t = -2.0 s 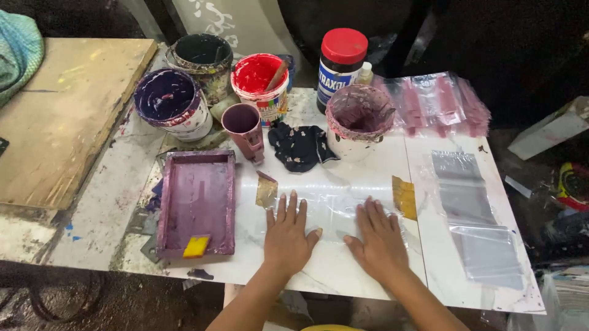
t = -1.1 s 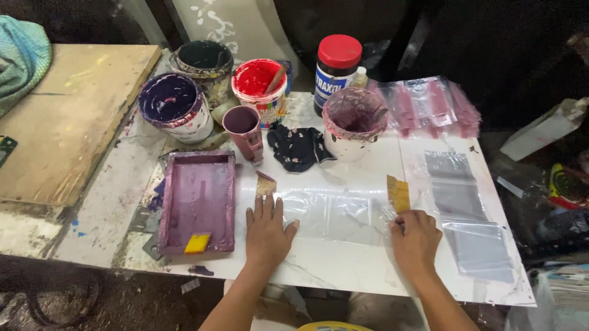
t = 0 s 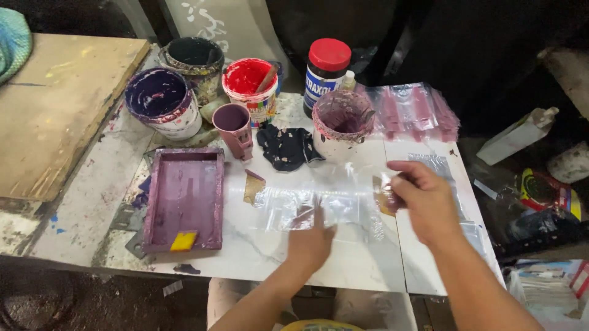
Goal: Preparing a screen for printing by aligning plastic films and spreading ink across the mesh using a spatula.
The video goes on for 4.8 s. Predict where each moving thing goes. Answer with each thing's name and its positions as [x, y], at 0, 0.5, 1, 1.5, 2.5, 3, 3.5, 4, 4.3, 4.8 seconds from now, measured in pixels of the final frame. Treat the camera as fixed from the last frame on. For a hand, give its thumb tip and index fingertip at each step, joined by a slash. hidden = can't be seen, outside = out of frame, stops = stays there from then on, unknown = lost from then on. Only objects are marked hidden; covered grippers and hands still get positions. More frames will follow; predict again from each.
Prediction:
clear plastic film sheet: [331, 200] [355, 214] [387, 222] [448, 221] [441, 208] stops
left hand: [333, 227]/[318, 205] [254, 207]/[292, 197] [313, 212]/[309, 188] [445, 289]/[436, 293] [364, 250]/[364, 233] [279, 223]/[268, 203] [279, 223]/[269, 204] [278, 223]/[267, 203] [278, 222]/[264, 203] [276, 221]/[261, 203]
right hand: [394, 181]/[389, 167] [424, 220]/[420, 204] [452, 230]/[449, 215] [492, 162]/[474, 157] [401, 184]/[398, 166] [380, 230]/[382, 212] [379, 210]/[382, 195] [386, 196]/[390, 182] [374, 212]/[379, 203] [390, 210]/[392, 201]

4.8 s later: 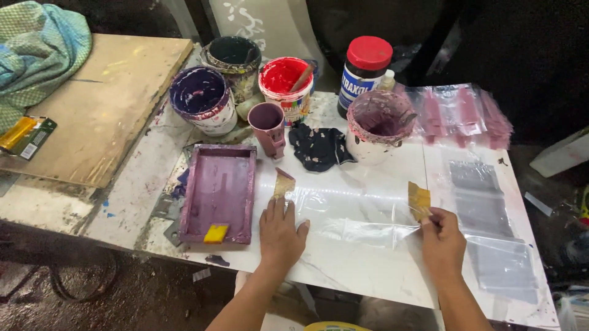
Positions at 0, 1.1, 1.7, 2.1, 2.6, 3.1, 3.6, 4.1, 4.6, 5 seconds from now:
left hand: [305, 222]/[291, 203] [289, 196]/[288, 201] [284, 209]/[290, 209] [298, 196]/[290, 200] [290, 201]/[290, 201] [288, 199]/[285, 198] [283, 199]/[283, 197] [312, 233]/[305, 212] [314, 232]/[295, 203] [302, 228]/[283, 201]
right hand: [427, 221]/[430, 211] [430, 219]/[430, 210] [438, 220]/[443, 210] [431, 212]/[437, 207] [426, 217]/[430, 208] [430, 215]/[432, 207] [429, 216]/[430, 210] [431, 223]/[437, 211] [368, 248]/[382, 214] [389, 245]/[411, 221]

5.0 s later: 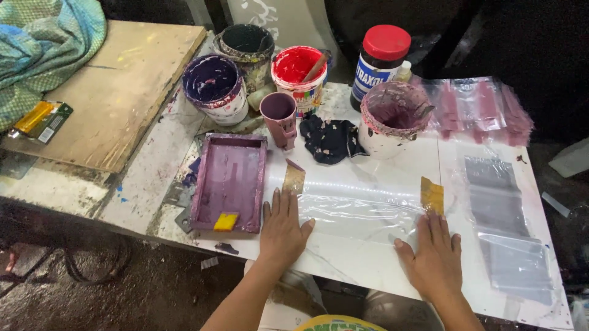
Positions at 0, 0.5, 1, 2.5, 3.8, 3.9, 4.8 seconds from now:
left hand: [311, 220]/[293, 192] [291, 210]/[296, 187] [296, 197]/[295, 193] [303, 202]/[299, 206] [335, 222]/[322, 196] [339, 222]/[325, 196] [318, 201]/[317, 182]
right hand: [399, 240]/[423, 216] [426, 230]/[424, 205] [426, 212]/[423, 202] [417, 252]/[414, 238] [396, 248]/[402, 228] [364, 244]/[380, 214] [417, 237]/[426, 217]

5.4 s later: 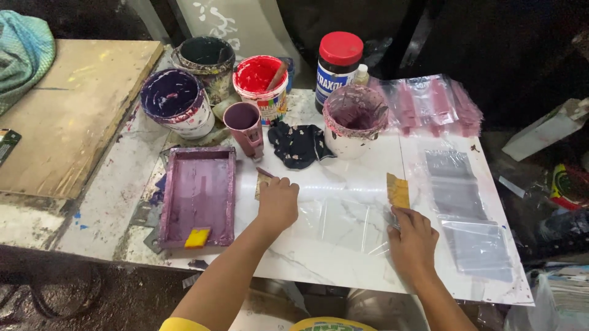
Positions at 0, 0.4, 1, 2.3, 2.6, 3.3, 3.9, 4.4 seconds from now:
clear plastic film sheet: [337, 225] [329, 223] [325, 224] [330, 216] [331, 214] [335, 217] stops
left hand: [285, 202]/[291, 197] [297, 210]/[303, 210] [294, 208]/[295, 206] [259, 202]/[266, 202] [261, 203]/[264, 202] [266, 199]/[266, 200] [261, 202]/[262, 203] [266, 201]/[259, 202]
right hand: [393, 229]/[392, 210] [371, 227]/[372, 200] [350, 222]/[349, 223] [400, 208]/[397, 208] [405, 201]/[398, 208] [406, 203]/[401, 209] [401, 204]/[402, 212] [400, 205]/[404, 204]

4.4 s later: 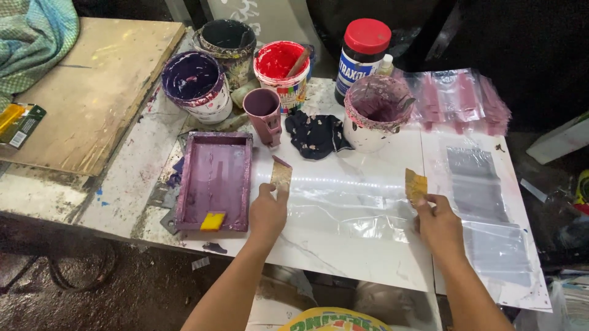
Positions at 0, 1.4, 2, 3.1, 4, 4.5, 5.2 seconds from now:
left hand: [283, 189]/[274, 190] [322, 230]/[314, 205] [333, 224]/[328, 202] [287, 209]/[285, 194] [280, 195]/[281, 198] [283, 197]/[277, 185] [284, 211]/[281, 186]
right hand: [420, 201]/[423, 201] [356, 252]/[364, 224] [344, 234]/[348, 207] [414, 226]/[420, 207] [415, 210]/[416, 213] [422, 211]/[425, 200] [415, 229]/[415, 209]

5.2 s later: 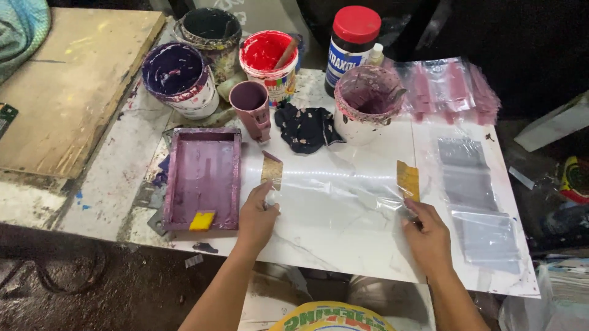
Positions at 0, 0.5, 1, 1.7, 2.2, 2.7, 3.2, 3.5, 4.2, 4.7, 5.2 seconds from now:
clear plastic film sheet: [339, 202] [337, 189] stops
left hand: [274, 207]/[271, 181] [273, 190]/[268, 166] [272, 183]/[265, 165] [268, 183]/[265, 166] [267, 185]/[262, 166] [265, 183]/[261, 165] [264, 183]/[262, 164] [263, 183]/[262, 164] [278, 177]/[280, 167] [326, 204]/[323, 179] [323, 203]/[314, 180]
right hand: [407, 221]/[406, 200] [401, 207]/[402, 185] [400, 201]/[410, 185] [403, 206]/[407, 188] [399, 204]/[404, 188] [398, 203]/[404, 186] [400, 203]/[404, 187] [403, 206]/[404, 191] [406, 203]/[406, 191] [334, 219]/[341, 189] [358, 223]/[381, 196]

